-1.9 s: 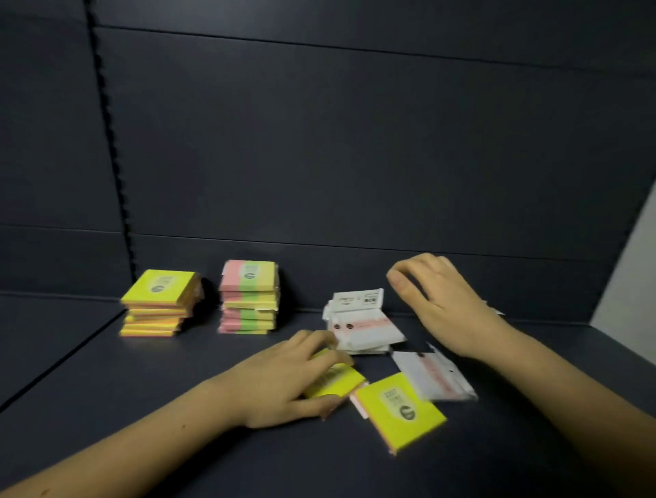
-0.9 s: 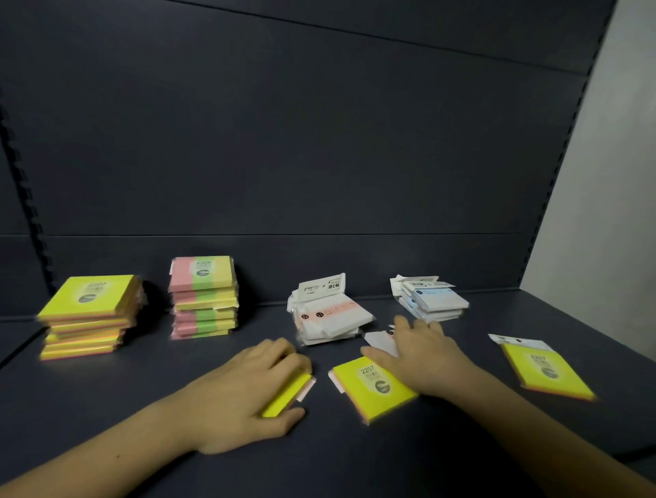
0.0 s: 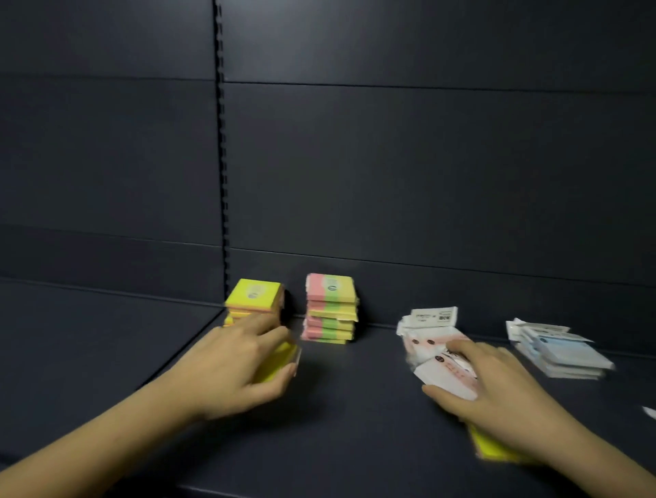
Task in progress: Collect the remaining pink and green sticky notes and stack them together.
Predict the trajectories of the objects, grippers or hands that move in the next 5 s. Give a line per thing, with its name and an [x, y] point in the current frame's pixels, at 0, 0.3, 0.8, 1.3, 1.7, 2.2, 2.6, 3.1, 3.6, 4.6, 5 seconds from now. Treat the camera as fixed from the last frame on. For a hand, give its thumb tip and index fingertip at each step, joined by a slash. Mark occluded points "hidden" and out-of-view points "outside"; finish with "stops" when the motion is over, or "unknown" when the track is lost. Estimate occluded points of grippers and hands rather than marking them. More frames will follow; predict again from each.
yellow sticky note pad: [275, 361] [240, 315] [266, 293] [277, 296] [279, 295] [269, 289] [261, 294] [249, 288] stops
yellow sticky note pad: [498, 446] [498, 446] [498, 446] [498, 446] [498, 446] [498, 446] [498, 446] [498, 446] [498, 446] [525, 429] [529, 421]
white sticky note pack with pink label: [449, 374] [401, 348] [395, 366] [408, 370] [423, 374] [435, 379] [491, 338] [474, 343] [449, 340] [456, 334] [456, 334]
left hand: [296, 369]/[291, 352] [246, 312]/[251, 297] [273, 285]/[264, 278] [276, 289]/[270, 281] [276, 287]/[269, 278] [272, 283]/[273, 278] [301, 303]/[296, 293] [359, 353]/[349, 339] [418, 386]/[400, 367] [590, 440]/[548, 396] [596, 426]/[543, 411]
right hand: [422, 384]/[435, 338] [375, 368]/[391, 314] [389, 406]/[396, 327] [383, 398]/[400, 323] [387, 396]/[409, 326] [413, 412]/[410, 349] [480, 366]/[455, 308] [470, 365]/[444, 318] [457, 357]/[422, 320] outside outside

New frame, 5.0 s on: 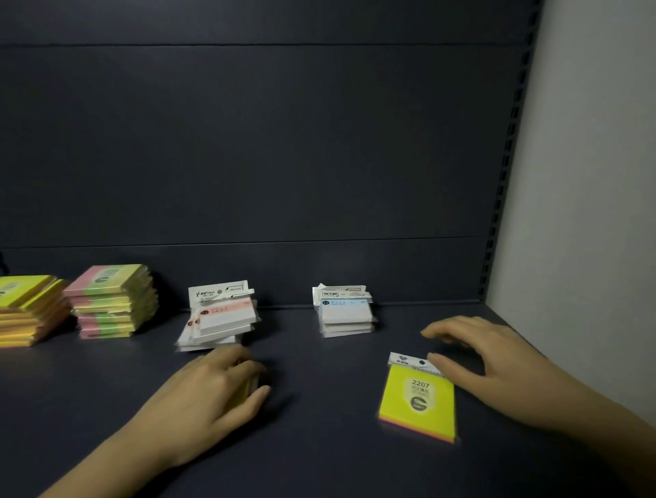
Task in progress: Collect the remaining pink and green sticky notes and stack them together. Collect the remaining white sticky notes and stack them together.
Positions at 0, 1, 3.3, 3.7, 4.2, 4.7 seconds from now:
yellow sticky note pad: [242, 390] [122, 366] outside outside hidden hidden
yellow sticky note pad: [419, 400] [387, 389] outside outside outside outside
left hand: [270, 388]/[271, 376] [150, 348]/[176, 339] outside/[20, 269] outside outside outside
right hand: [425, 358]/[411, 330] [348, 389]/[393, 373] outside outside outside outside/[12, 250]

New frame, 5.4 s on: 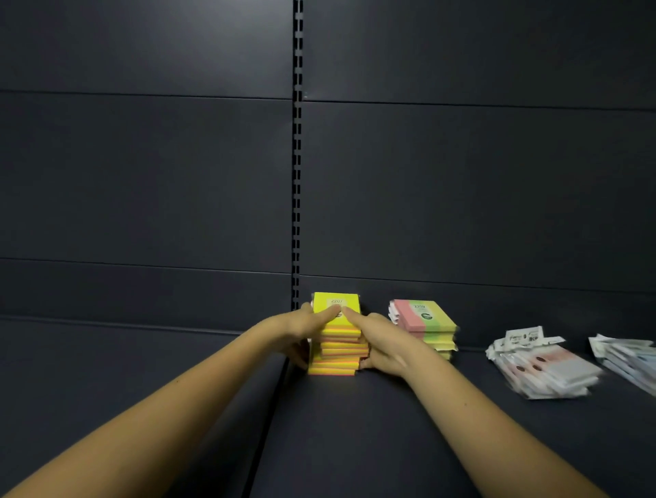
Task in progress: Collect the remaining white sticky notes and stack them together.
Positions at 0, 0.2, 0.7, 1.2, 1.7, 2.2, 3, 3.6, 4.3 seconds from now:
yellow sticky note pad: [336, 308] [345, 314] [339, 343] [338, 362] [340, 380] [346, 380] [339, 351] [331, 306] [331, 306]
left hand: [342, 304]/[317, 311] [350, 306]/[322, 305] [345, 341]/[322, 301] [343, 367]/[333, 297] [345, 390]/[328, 327] [349, 383]/[352, 334] [339, 347]/[353, 338] [337, 296]/[321, 339] [338, 302]/[324, 335]
right hand: [336, 307]/[342, 322] [345, 318]/[334, 318] [337, 342]/[351, 330] [334, 380]/[351, 303] [331, 409]/[327, 339] [334, 408]/[326, 343] [332, 361]/[330, 335] [328, 298]/[333, 334] [323, 297]/[331, 329]

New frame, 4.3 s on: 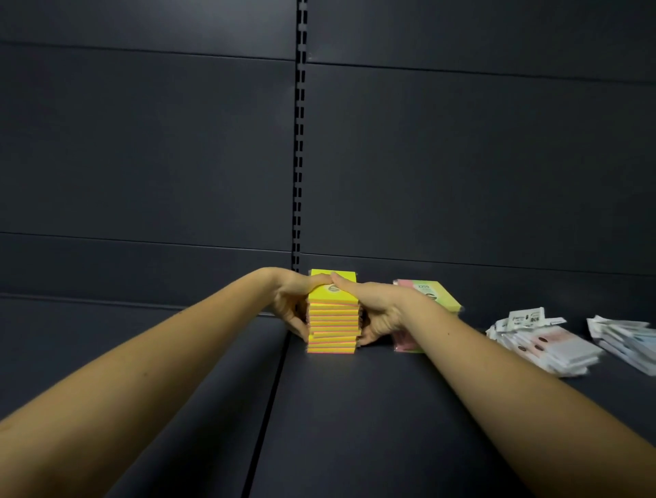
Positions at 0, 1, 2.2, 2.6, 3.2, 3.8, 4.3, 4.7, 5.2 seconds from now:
stack of pink and green sticky notes: [425, 313] [425, 313] [442, 318] [452, 327] [454, 346] [451, 334] [438, 315] [427, 323] [419, 323]
left hand: [340, 281]/[325, 315] [342, 275]/[338, 309] [434, 302]/[433, 320] [461, 343]/[430, 307] [451, 374]/[417, 313] [447, 341]/[435, 324] [431, 281]/[429, 313] [417, 289]/[416, 322] [411, 291]/[411, 319]
right hand: [326, 276]/[332, 308] [329, 269]/[326, 307] [442, 305]/[432, 326] [467, 354]/[454, 307] [464, 392]/[440, 321] [463, 368]/[447, 328] [452, 294]/[433, 316] [439, 296]/[430, 322] [428, 300]/[419, 323]

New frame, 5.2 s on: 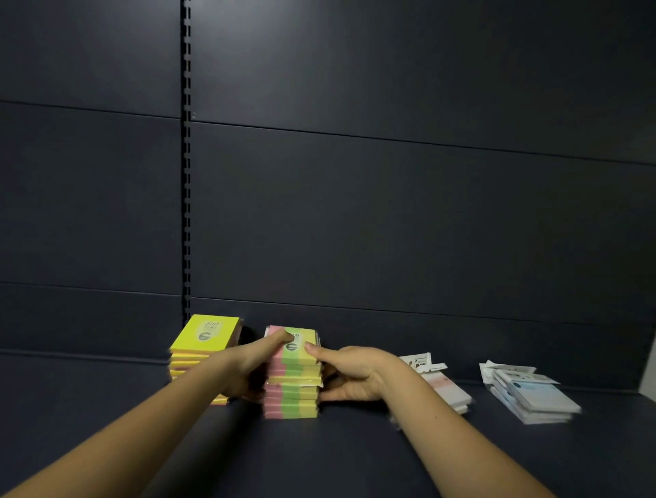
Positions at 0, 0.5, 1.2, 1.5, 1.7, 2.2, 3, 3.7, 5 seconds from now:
white sticky note pack with pink label: [447, 388] [447, 388] [447, 388] [447, 388] [447, 388] [438, 395] [440, 391] [434, 409] [414, 393]
stack of white notes with pink labels: [433, 392] [433, 392] [433, 392] [433, 392] [433, 392] [431, 399] [440, 374] [432, 394] [415, 401]
left hand: [293, 336]/[295, 367] [297, 340]/[287, 361] [295, 335]/[282, 364] [302, 304]/[290, 323] [336, 310]/[330, 322] [421, 378]/[403, 398] [428, 388]/[419, 352] [433, 415]/[424, 381] [403, 384]/[381, 388]
right hand: [301, 347]/[300, 371] [301, 343]/[304, 366] [301, 337]/[294, 368] [334, 308]/[346, 336] [422, 310]/[417, 337] [442, 377]/[445, 392] [441, 393]/[441, 353] [444, 428]/[435, 383] [430, 386]/[422, 405]

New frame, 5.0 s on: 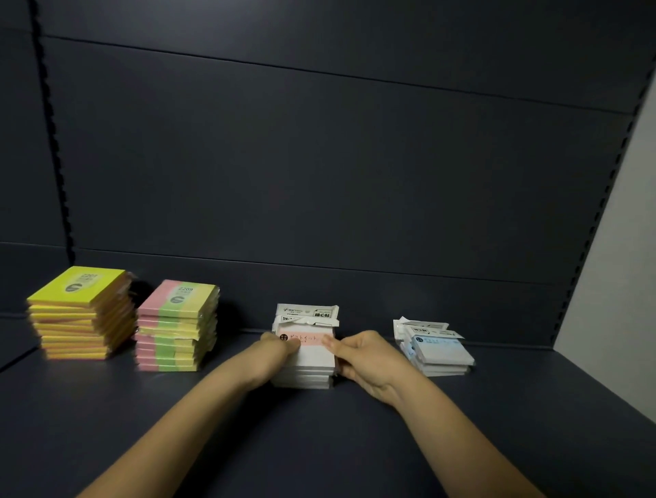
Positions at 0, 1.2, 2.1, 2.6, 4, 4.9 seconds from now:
stack of white notes with blue labels: [435, 348] [435, 348] [440, 348] [439, 349] [455, 351] [446, 355]
left hand: [298, 338]/[284, 343] [295, 332]/[265, 332] [423, 323]/[392, 338] [427, 333]/[411, 349] [461, 361]/[427, 334] [440, 336]/[418, 348]
right hand: [322, 339]/[315, 358] [328, 335]/[328, 363] [465, 334]/[494, 362] [451, 341]/[488, 357] [471, 367]/[458, 348] [464, 350]/[452, 366]

